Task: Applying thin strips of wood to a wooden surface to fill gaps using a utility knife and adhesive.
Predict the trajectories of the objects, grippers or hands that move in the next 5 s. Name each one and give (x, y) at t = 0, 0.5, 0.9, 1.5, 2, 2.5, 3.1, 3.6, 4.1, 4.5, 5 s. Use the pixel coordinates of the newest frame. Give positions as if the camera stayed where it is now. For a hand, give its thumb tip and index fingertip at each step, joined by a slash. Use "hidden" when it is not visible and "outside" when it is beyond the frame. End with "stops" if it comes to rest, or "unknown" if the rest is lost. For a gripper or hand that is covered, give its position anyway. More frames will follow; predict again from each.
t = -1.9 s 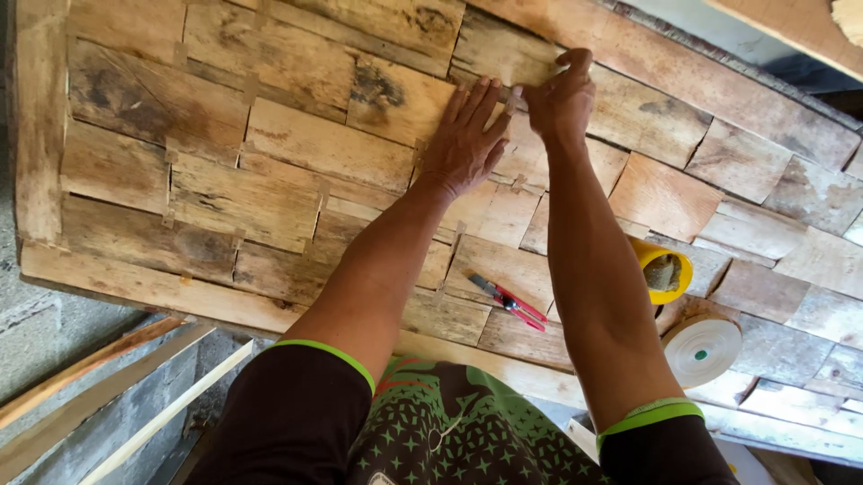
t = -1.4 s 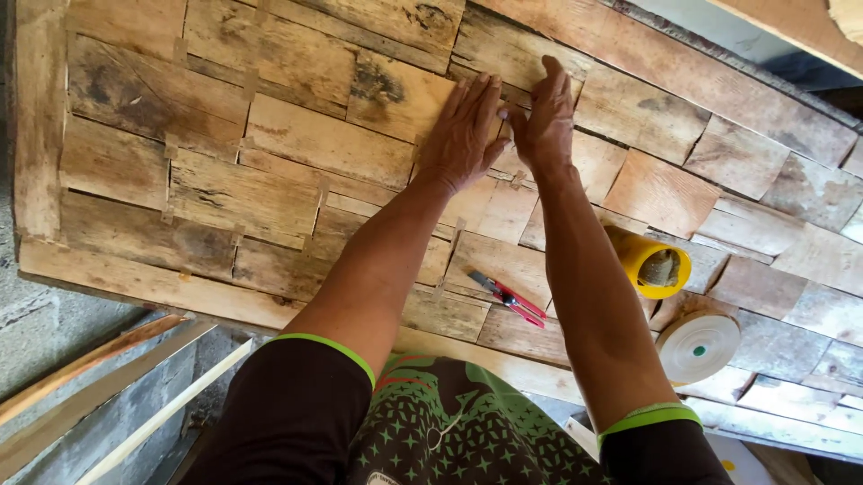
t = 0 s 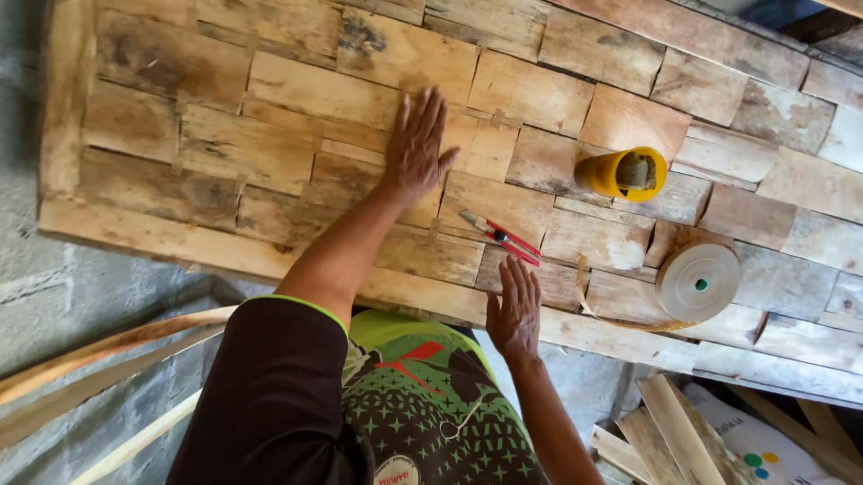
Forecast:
red utility knife: (503, 237) (503, 237) (503, 237) (503, 237) (503, 237) (502, 234) (501, 221) (696, 355) (672, 368) (687, 374) (699, 364)
roll of brown paper tape: (699, 283) (699, 283) (699, 283) (699, 283) (699, 283) (699, 283) (699, 283) (699, 283) (699, 283) (699, 283) (716, 300)
left hand: (464, 148)/(442, 97) (400, 314)/(378, 272) (340, 357)/(327, 331) (312, 414)/(311, 412) (335, 353)/(329, 354) (412, 365)/(409, 361) (512, 351)/(503, 341) (627, 328)/(636, 326) (639, 309)/(637, 303) (646, 308)/(644, 310) (700, 323)/(692, 322)
right hand: (492, 290)/(504, 261) (479, 312)/(479, 310) (436, 358)/(452, 323) (480, 384)/(478, 384) (543, 309)/(548, 299) (532, 285)/(546, 266) (537, 257)/(539, 251) (690, 385)/(710, 386) (670, 392)/(685, 395) (686, 398)/(699, 400) (712, 394)/(731, 393)

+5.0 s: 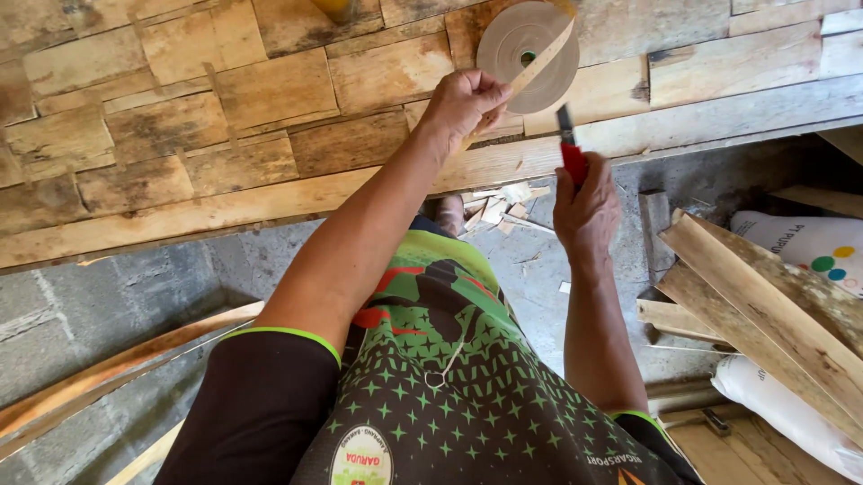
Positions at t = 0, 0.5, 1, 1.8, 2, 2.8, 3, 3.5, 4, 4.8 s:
red utility knife: (570, 150) (500, 115) (499, 98) (488, 91) (490, 85) (478, 81) (464, 89) (465, 98) (493, 64) (571, 53)
roll of brown paper tape: (527, 58) (527, 65) (526, 61) (505, 58) (509, 60) (512, 57) (506, 65) (507, 65) (504, 74) (517, 62)
left hand: (508, 94)/(501, 98) (458, 85)/(456, 97) (458, 72)/(446, 94) (447, 71)/(425, 80) (466, 81)/(445, 93) (458, 63)/(448, 19) (449, 66)/(425, 89) (457, 75)/(432, 94) (472, 61)/(458, 77) outside/(423, 1)
right hand: (561, 169)/(584, 156) (512, 134)/(515, 108) (507, 111)/(506, 81) (501, 112)/(495, 76) (504, 110)/(499, 72) (496, 98)/(477, 38) (489, 101)/(456, 50) (497, 108)/(464, 61) (512, 87)/(522, 29) (579, 60)/(591, 41)

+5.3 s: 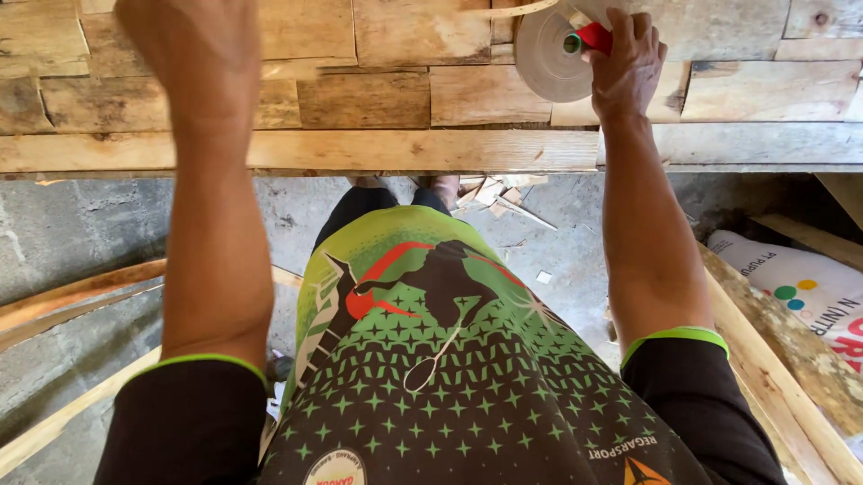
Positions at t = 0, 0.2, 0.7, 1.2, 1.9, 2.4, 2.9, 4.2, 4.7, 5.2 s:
red utility knife: (592, 36) (601, 64) stops
strip of brown paper tape: hidden hidden (269, 180) (270, 188) (272, 191) (271, 191) (274, 197) (268, 186) (262, 201) (257, 189)
right hand: (589, 59)/(612, 13) (622, 79)/(637, 52) (596, 173)/(609, 170) (588, 174)/(603, 164) (458, 202)/(475, 148) (457, 200)/(470, 150) (442, 129)/(445, 89) (642, 149)/(683, 124) (527, 132)/(554, 91) (441, 149)/(449, 108)

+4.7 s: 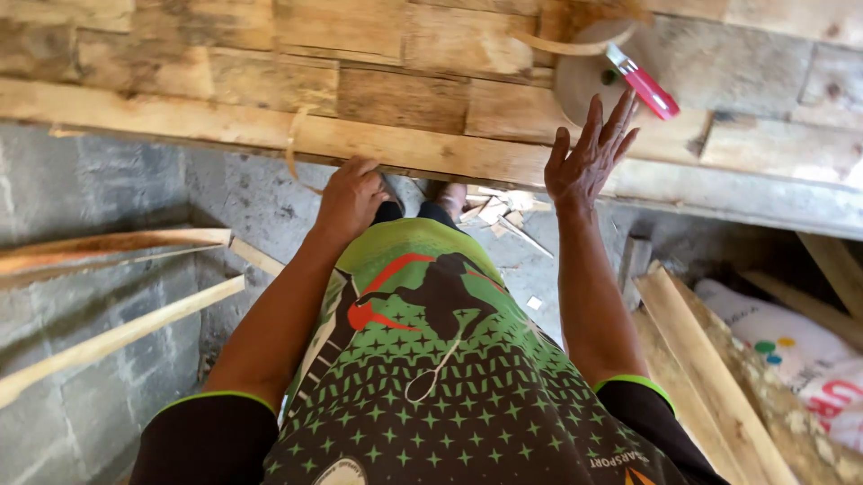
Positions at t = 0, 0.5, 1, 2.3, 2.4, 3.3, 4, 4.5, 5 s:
strip of brown paper tape: (291, 151) (288, 138) (134, 214) outside outside outside outside outside outside
left hand: (383, 195)/(372, 186) (308, 167)/(299, 170) (88, 182)/(109, 183) outside outside outside outside outside outside
right hand: (563, 131)/(599, 95) (481, 130)/(500, 90) (224, 162)/(216, 143) (231, 3)/(240, 15) outside/(269, 1) outside outside outside outside

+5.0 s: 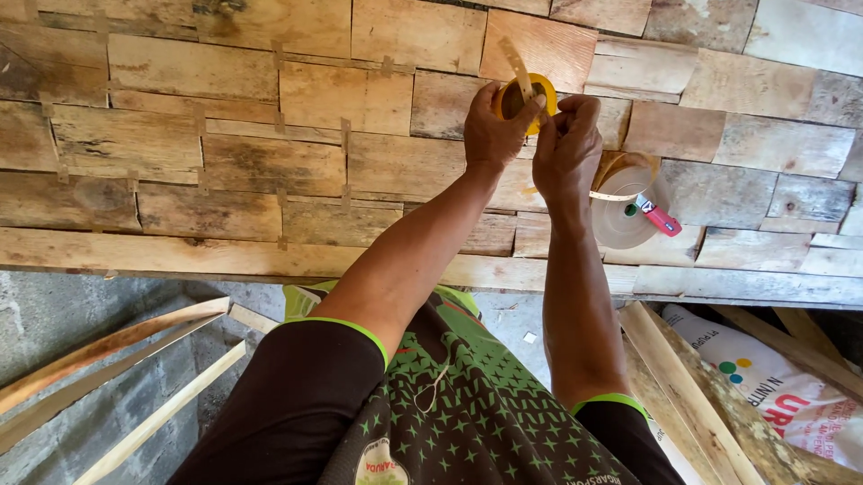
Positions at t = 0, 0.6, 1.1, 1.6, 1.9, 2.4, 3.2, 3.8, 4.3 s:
strip of brown paper tape: (522, 75) (652, 84) (519, 83) (560, 137) (612, 118) (519, 79) (605, 204) (389, 171) (328, 192)
left hand: (541, 97)/(503, 85) (497, 84)/(500, 77) (545, 103)/(499, 78) (533, 85)/(495, 78) (499, 79)/(506, 77) (545, 102)/(497, 75) (517, 83)/(486, 84) (372, 138)/(384, 131) (297, 152)/(304, 149)
right hand: (547, 112)/(566, 106) (684, 94)/(704, 101) (545, 103)/(559, 102) (605, 161)/(619, 163) (643, 106)/(658, 119) (542, 103)/(557, 108) (621, 210)/(634, 216) (417, 219)/(427, 208) (392, 215)/(393, 190)

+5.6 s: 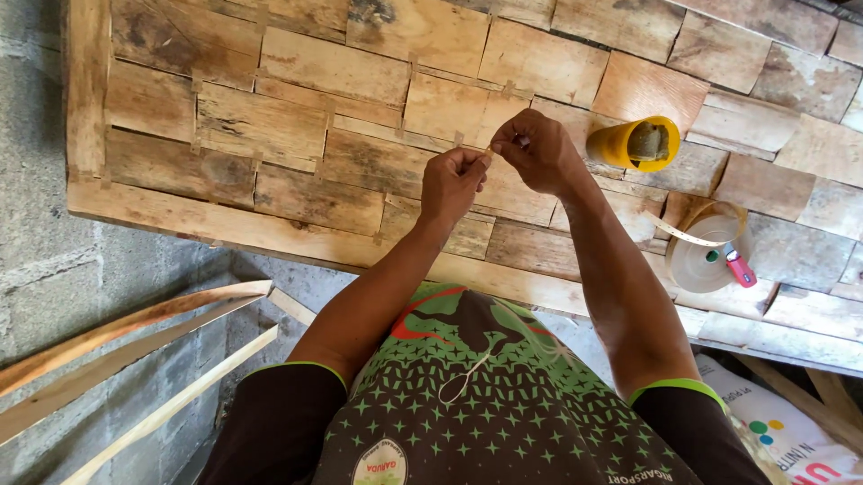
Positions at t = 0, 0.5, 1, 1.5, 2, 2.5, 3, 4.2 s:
strip of brown paper tape: (488, 151) (490, 114) (462, 37) (457, 18) (451, 22) (449, 27) stops
left hand: (488, 158)/(489, 163) (488, 121)/(488, 131) (460, 45)/(462, 55) (455, 32)/(458, 48) (448, 38)/(450, 48) (446, 40)/(450, 52) (444, 46)/(446, 56) (446, 48)/(449, 62)
right hand: (496, 145)/(501, 143) (496, 106)/(500, 105) (469, 18)/(471, 17) outside (460, 0)/(462, 3) (453, 8)/(457, 4) (454, 3)/(462, 5) (449, 11)/(468, 2)

